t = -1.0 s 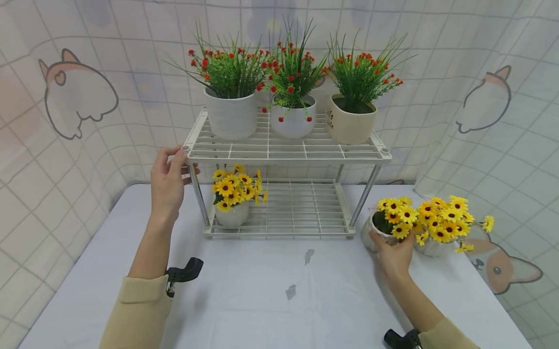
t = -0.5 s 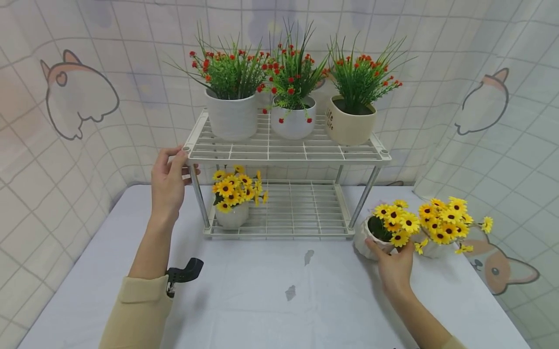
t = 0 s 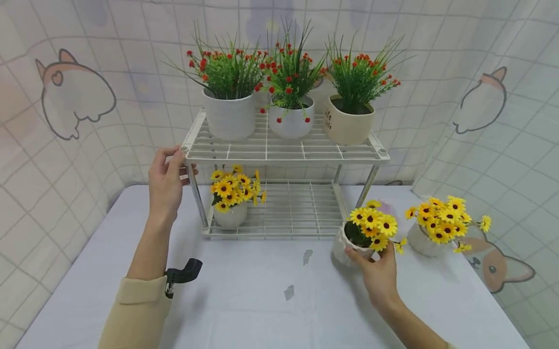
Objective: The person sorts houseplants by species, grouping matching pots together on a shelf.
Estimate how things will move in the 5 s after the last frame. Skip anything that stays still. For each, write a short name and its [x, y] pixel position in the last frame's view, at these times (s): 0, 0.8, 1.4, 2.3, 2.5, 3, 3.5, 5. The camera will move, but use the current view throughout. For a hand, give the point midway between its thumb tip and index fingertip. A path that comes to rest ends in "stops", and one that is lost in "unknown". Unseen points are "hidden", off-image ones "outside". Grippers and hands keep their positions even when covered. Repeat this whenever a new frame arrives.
yellow daisies in white pot: [363, 237] [315, 218] [293, 200] [286, 197] stops
right hand: [357, 234] [311, 217] [290, 200] [287, 200] [293, 205] [309, 220] [346, 230] [434, 232]

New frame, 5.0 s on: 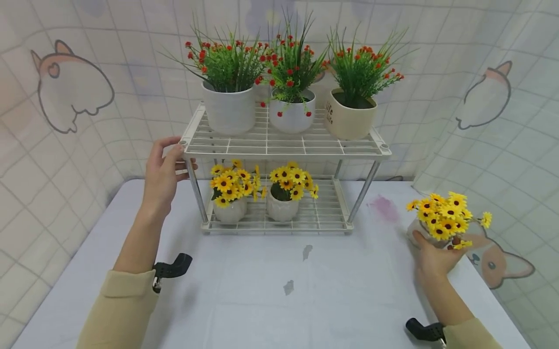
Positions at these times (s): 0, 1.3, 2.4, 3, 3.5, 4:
yellow daisies in white pot: [439, 222] [431, 222] [369, 221] [338, 210] [332, 200] [330, 195]
right hand: [434, 229] [418, 220] [353, 224] [331, 214] [325, 204] [324, 198]

